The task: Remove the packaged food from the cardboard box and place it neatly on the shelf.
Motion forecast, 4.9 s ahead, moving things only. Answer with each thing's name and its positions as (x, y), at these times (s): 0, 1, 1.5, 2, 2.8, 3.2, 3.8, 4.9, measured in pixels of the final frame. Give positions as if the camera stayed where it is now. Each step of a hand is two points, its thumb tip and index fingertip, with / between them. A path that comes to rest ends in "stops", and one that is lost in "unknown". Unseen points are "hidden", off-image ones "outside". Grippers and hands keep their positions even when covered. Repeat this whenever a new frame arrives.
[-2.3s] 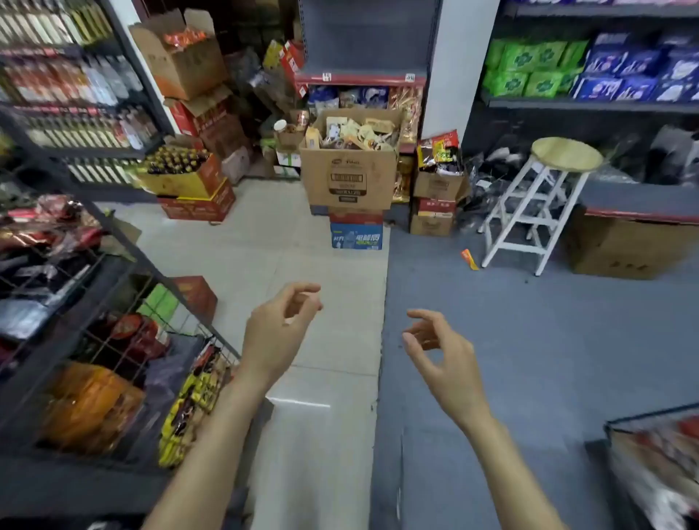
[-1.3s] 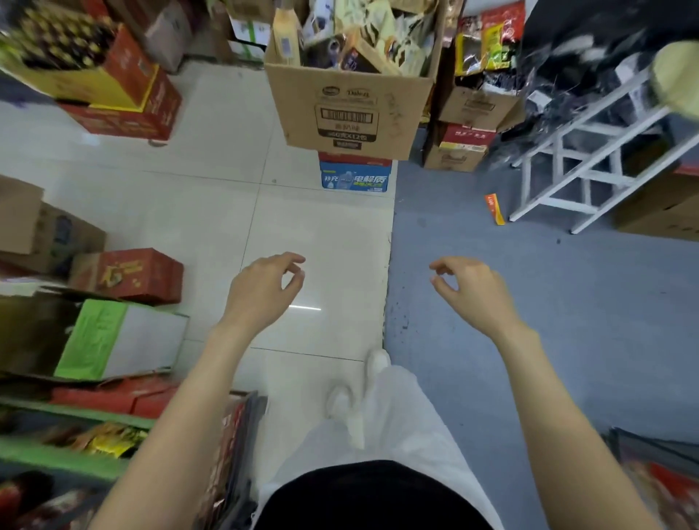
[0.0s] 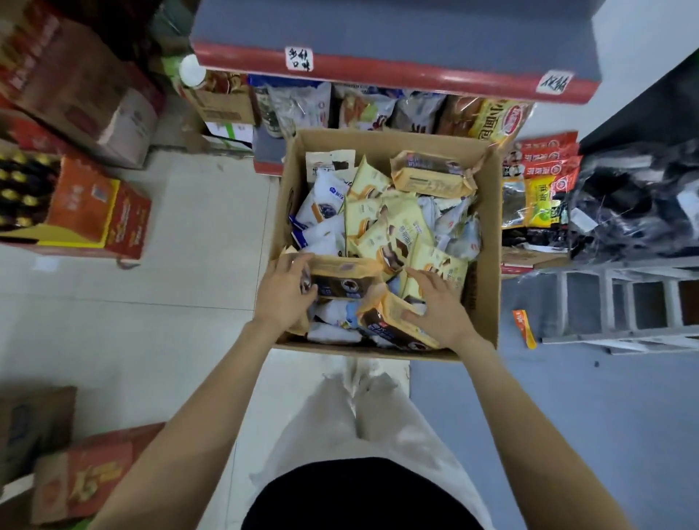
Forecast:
tan and brown chocolate bread pack: (395, 321) (415, 285) (436, 231) (475, 145) hidden outside hidden hidden
tan and brown chocolate bread pack: (344, 280) (353, 238) (342, 198) (342, 81) hidden hidden hidden hidden
left hand: (312, 286)/(310, 257) (352, 246)/(339, 214) (339, 167)/(328, 173) (334, 21)/(336, 36) unknown
right hand: (399, 307)/(408, 266) (408, 279)/(429, 254) (446, 203)/(463, 188) (494, 89)/(507, 59) unknown

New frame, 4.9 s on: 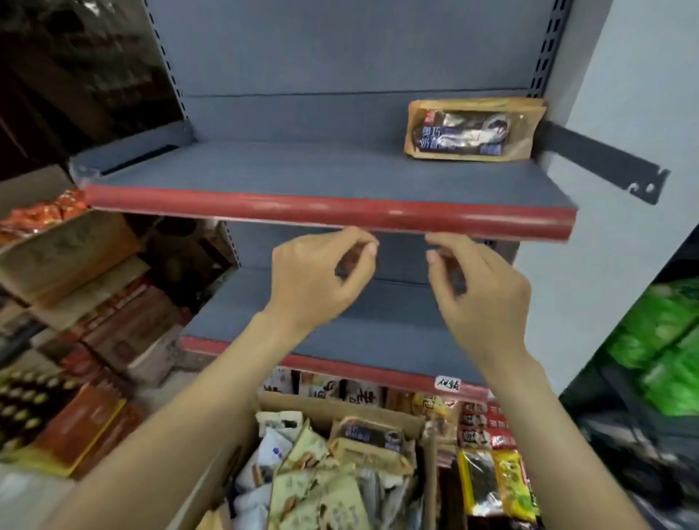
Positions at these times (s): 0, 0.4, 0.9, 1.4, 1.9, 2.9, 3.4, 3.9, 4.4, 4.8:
tan and brown chocolate bread pack: (372, 444) (372, 444) (372, 444) (369, 449) (364, 450) (386, 324) (470, 91) (494, 125) (492, 115) (490, 102)
tan and brown chocolate bread pack: (215, 518) (215, 518) outside (235, 512) (234, 526) (253, 312) (277, 149) (389, 105) (486, 144) (491, 147)
left hand: (368, 235)/(373, 243) (254, 478)/(262, 462) outside/(215, 502) (254, 529)/(254, 478) outside/(227, 489) (276, 311)/(251, 277) (293, 108)/(280, 87) (433, 99)/(435, 36) (495, 132)/(501, 84) (385, 232)/(387, 232)
right hand: (438, 246)/(429, 234) (349, 500)/(344, 484) (352, 461)/(350, 433) (355, 470)/(363, 419) (362, 474)/(374, 427) (389, 376)/(417, 306) (490, 140)/(490, 58) (529, 117)/(522, 88) (554, 152)/(567, 109) (487, 254)/(478, 241)

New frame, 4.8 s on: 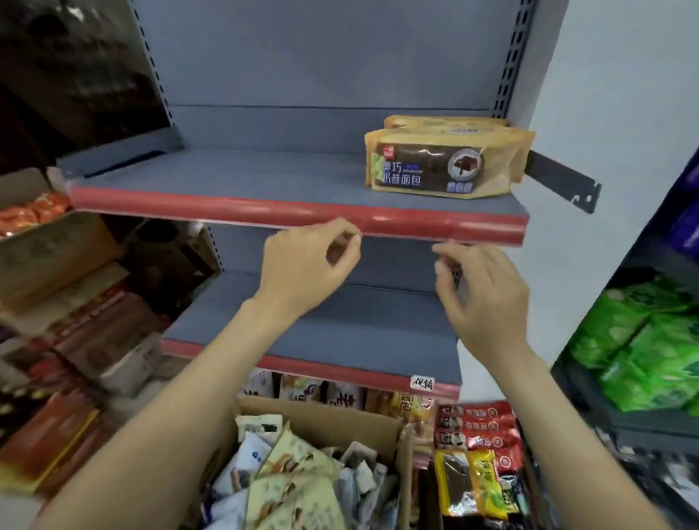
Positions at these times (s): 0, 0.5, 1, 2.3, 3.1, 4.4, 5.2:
yellow mousse bread packet: (309, 509) (309, 509) (309, 523) (252, 476) (225, 441) (233, 71) (291, 108)
yellow mousse bread packet: outside outside outside outside (347, 491) (336, 58) (336, 60)
left hand: (357, 234)/(360, 234) (258, 466)/(262, 454) outside/(292, 487) (243, 477)/(240, 467) (216, 445)/(213, 435) (229, 73)/(222, 65) (276, 54)/(285, 56)
right hand: (446, 254)/(439, 244) (341, 470)/(336, 453) outside outside (358, 492)/(371, 478) outside (381, 14)/(379, 16)

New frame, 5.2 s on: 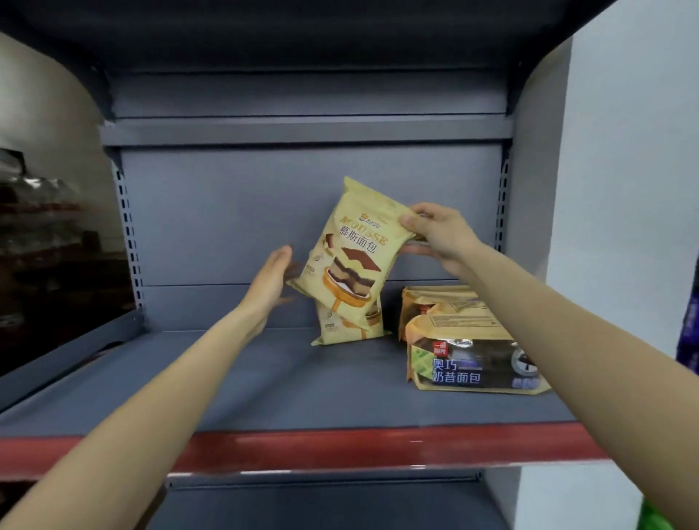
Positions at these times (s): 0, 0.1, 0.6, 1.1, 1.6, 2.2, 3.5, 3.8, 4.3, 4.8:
yellow mousse bread packet: (353, 251) (354, 276) (354, 300) (352, 304) (352, 304) (352, 304) (352, 304) (352, 304) hidden hidden
yellow mousse bread packet: outside outside outside outside outside outside outside (412, 350) (357, 312) (319, 276)
yellow mousse bread packet: outside outside outside outside outside outside (213, 424) (179, 311) (279, 310) (355, 318)
left hand: (289, 248)/(292, 245) (314, 271)/(308, 255) (326, 302)/(318, 277) outside outside outside (154, 471)/(93, 421) (154, 353)/(98, 359) (243, 337)/(217, 336) (335, 340)/(289, 304)
right hand: (403, 218)/(399, 219) (395, 238)/(390, 234) (392, 272)/(386, 241) outside outside outside (523, 483)/(516, 473) (443, 264)/(439, 259) (378, 246)/(369, 238) (394, 305)/(387, 285)

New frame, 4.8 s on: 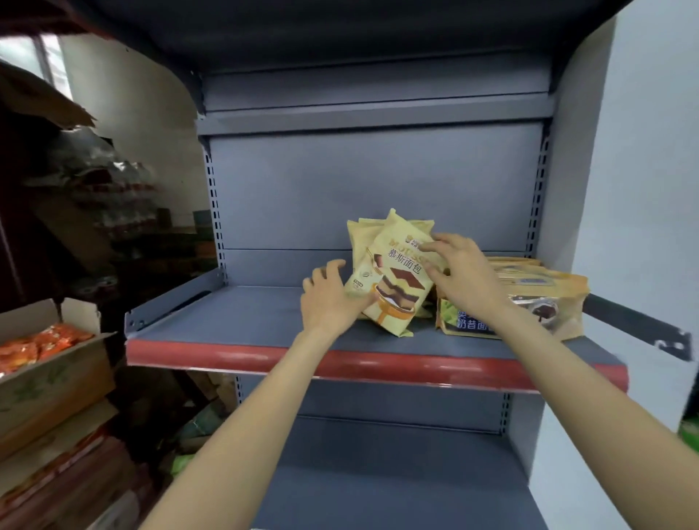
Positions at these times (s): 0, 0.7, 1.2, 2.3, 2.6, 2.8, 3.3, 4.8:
left hand: (377, 289)/(341, 260) (363, 310)/(357, 279) outside outside outside outside outside outside
right hand: (426, 262)/(422, 247) (423, 340)/(412, 315) outside outside outside outside outside outside

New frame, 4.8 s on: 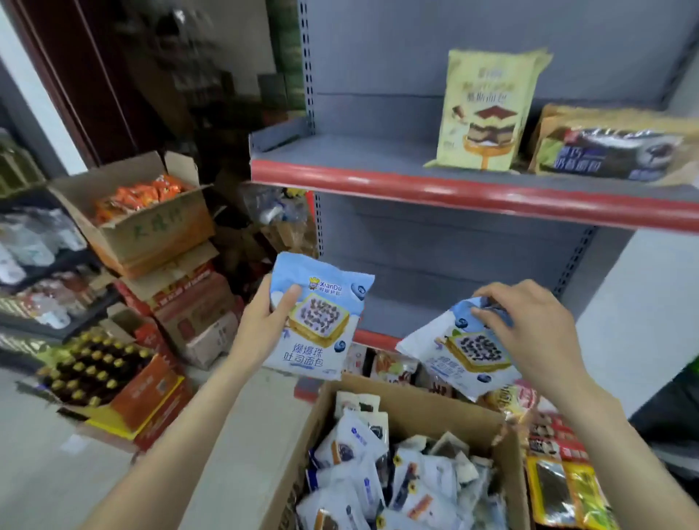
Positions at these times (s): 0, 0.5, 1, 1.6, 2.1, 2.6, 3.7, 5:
blue and white toast packet: (464, 349) (404, 128) (384, 83) (399, 94) (415, 118) (415, 118) hidden hidden
blue and white toast packet: (316, 317) (273, 120) (298, 90) (340, 105) (380, 106) (389, 109) hidden hidden
left hand: (301, 282)/(300, 277) (246, 78)/(249, 78) (275, 50)/(276, 61) (328, 69)/(324, 78) (368, 75)/(367, 77) (363, 85)/(368, 79) (379, 506)/(384, 490) outside/(384, 506)
right hand: (476, 312)/(478, 305) (433, 46)/(451, 38) (386, 7)/outside (408, 45)/(396, 35) (413, 45)/(410, 32) (392, 123)/(390, 107) outside outside

